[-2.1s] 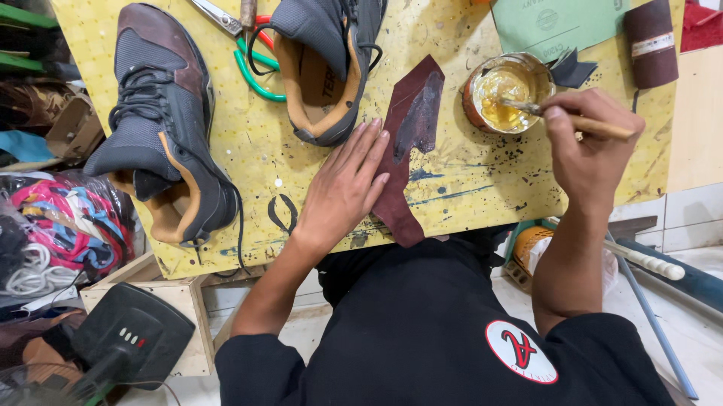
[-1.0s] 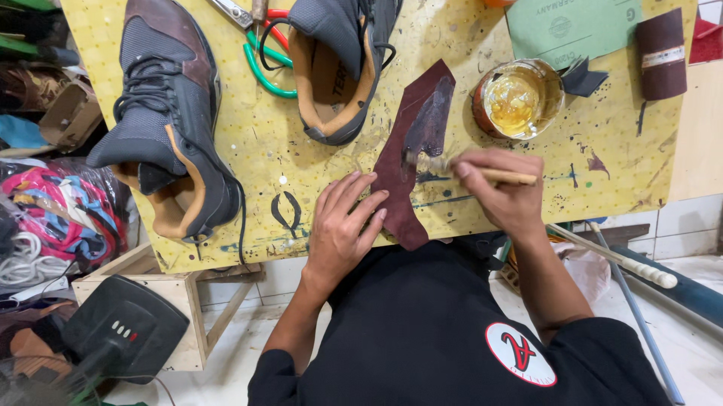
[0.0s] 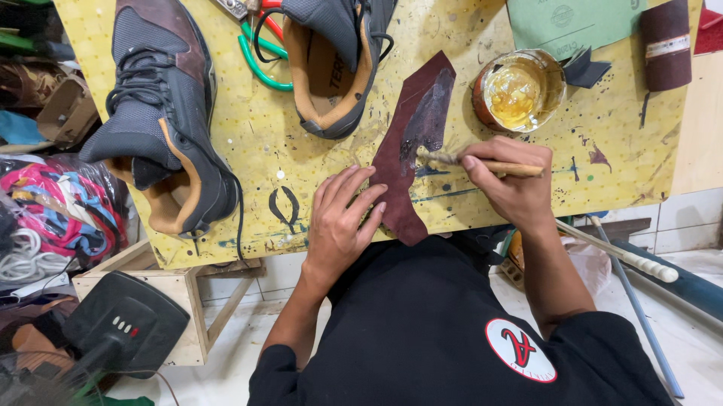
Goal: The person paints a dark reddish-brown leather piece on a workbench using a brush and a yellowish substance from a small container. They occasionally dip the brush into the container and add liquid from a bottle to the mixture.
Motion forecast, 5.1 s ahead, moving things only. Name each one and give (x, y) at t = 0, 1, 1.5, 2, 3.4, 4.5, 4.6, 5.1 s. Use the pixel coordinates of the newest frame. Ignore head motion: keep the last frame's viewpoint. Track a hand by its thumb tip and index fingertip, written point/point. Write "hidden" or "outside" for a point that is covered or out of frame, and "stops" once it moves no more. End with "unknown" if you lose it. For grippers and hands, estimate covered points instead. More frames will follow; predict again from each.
wooden-handled brush: (479, 164) (472, 173) (469, 175) (472, 181) (458, 172) (430, 51) (429, 50) (422, 50)
right hand: (465, 153)/(460, 153) (457, 168)/(446, 170) (455, 169)/(446, 170) (457, 173)/(448, 174) (446, 171)/(439, 167) (430, 83)/(431, 64) (423, 91)/(431, 62) (428, 86)/(429, 60)

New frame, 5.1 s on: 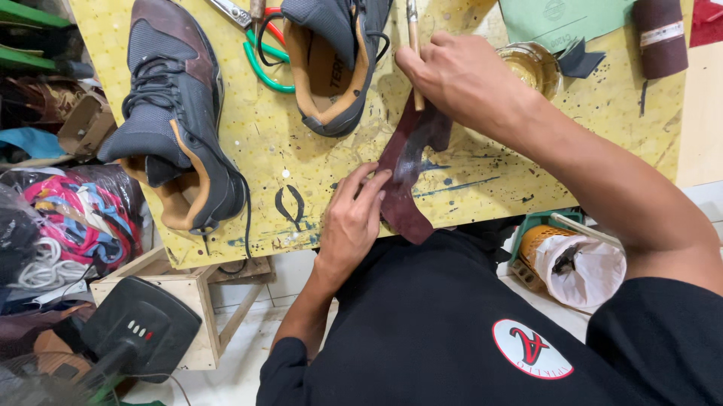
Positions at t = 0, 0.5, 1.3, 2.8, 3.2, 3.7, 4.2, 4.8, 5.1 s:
wooden-handled brush: (415, 47) (425, 43) (577, 126) (463, 132) (472, 140) (469, 133) (462, 126) (473, 127) (481, 126)
curved reddish-brown leather piece: (400, 167) (419, 119) (402, 136) stops
left hand: (378, 191)/(387, 174) (436, 195)/(431, 161) (434, 189)/(432, 162) (406, 178)/(385, 137) stops
right hand: (422, 82)/(421, 57) (474, 11)/outside (572, 106)/(559, 111) (455, 137)/(451, 127) (457, 136)/(453, 133) (457, 132)/(453, 129) (451, 127)/(444, 123) (458, 127)/(456, 122) (468, 123)/(464, 116)

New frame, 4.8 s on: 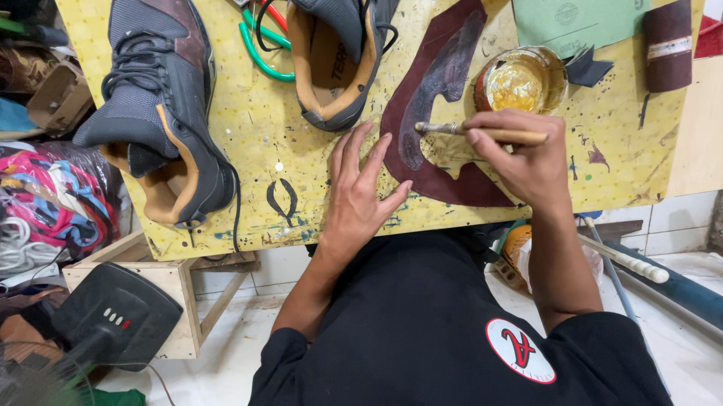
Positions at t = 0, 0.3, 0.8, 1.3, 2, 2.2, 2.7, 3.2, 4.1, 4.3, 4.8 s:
wooden-handled brush: (481, 133) (489, 133) (487, 138) (487, 134) (494, 136) (484, 152) (573, 124) (610, 119) (486, 155) (496, 150) (488, 153)
right hand: (465, 131)/(464, 126) (476, 128)/(472, 120) (475, 135)/(471, 129) (472, 129)/(471, 124) (474, 131)/(470, 127) (465, 145)/(461, 144) (552, 110)/(545, 110) (604, 106)/(591, 103) (468, 155)/(463, 151) stops

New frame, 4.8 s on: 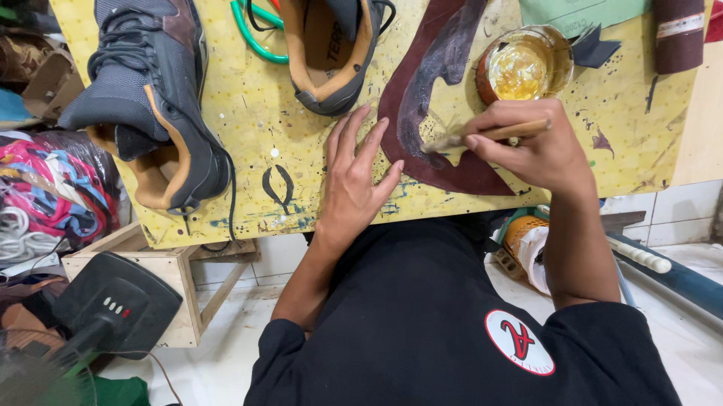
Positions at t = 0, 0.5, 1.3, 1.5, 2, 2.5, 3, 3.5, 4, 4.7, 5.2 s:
wooden-handled brush: (488, 135) (503, 133) (602, 92) (604, 93) (652, 102) (607, 123) (497, 148) (483, 142) (484, 140) (480, 135) (478, 137)
left hand: (399, 161)/(386, 121) (399, 158)/(387, 120) (383, 151)/(381, 112) (386, 135)/(377, 110) (380, 122)/(376, 102) (400, 160)/(390, 136) (402, 164)/(390, 136) stops
right hand: (467, 138)/(465, 136) (473, 137)/(471, 137) (572, 84)/(566, 86) (578, 80)/(574, 82) (663, 73)/(646, 93) (585, 109)/(579, 122) (468, 148)/(468, 148) (466, 142)/(464, 141) (461, 141)/(460, 143) (451, 136)/(453, 131) (454, 137)/(453, 135)

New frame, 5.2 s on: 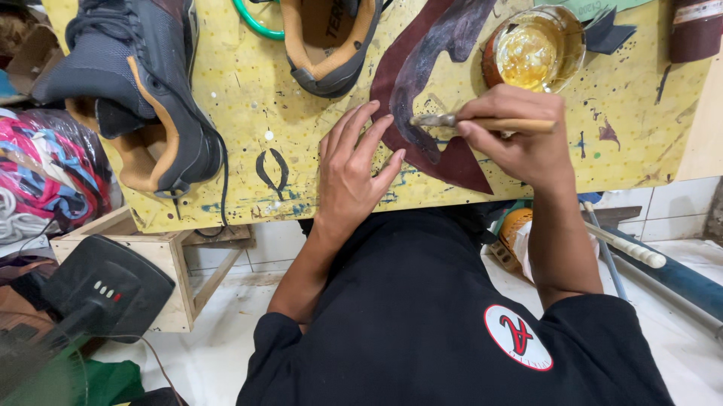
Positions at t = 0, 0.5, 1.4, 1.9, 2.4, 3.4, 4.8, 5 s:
wooden-handled brush: (483, 123) (502, 142) (617, 105) (660, 96) (571, 153) (513, 171) (519, 167) (520, 160)
left hand: (402, 152)/(390, 119) (401, 151)/(391, 121) (398, 150)/(391, 123) (459, 202)/(464, 186) (455, 195)/(457, 191) stops
right hand: (458, 122)/(457, 120) (473, 140)/(475, 140) (580, 87)/(576, 94) (659, 83)/(648, 81) (559, 140)/(553, 143) (491, 162)/(485, 159) (499, 158)/(495, 156) (503, 153)/(499, 151)

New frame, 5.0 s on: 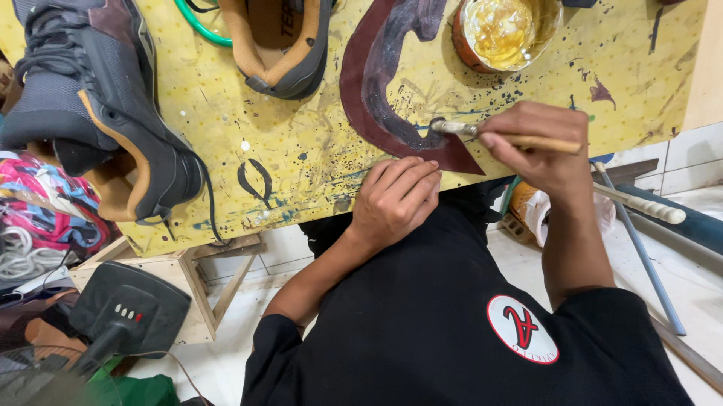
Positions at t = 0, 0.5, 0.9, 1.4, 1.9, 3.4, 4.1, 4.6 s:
wooden-handled brush: (505, 138) (487, 132) (465, 138) (486, 140) (537, 138) (546, 138) (529, 123) (530, 141)
right hand: (486, 132)/(482, 130) (455, 134)/(453, 130) (445, 136)/(444, 132) (457, 139)/(455, 139) (505, 127)/(503, 135) (517, 136)/(514, 130) (496, 124)/(493, 117) (507, 150)/(498, 139)

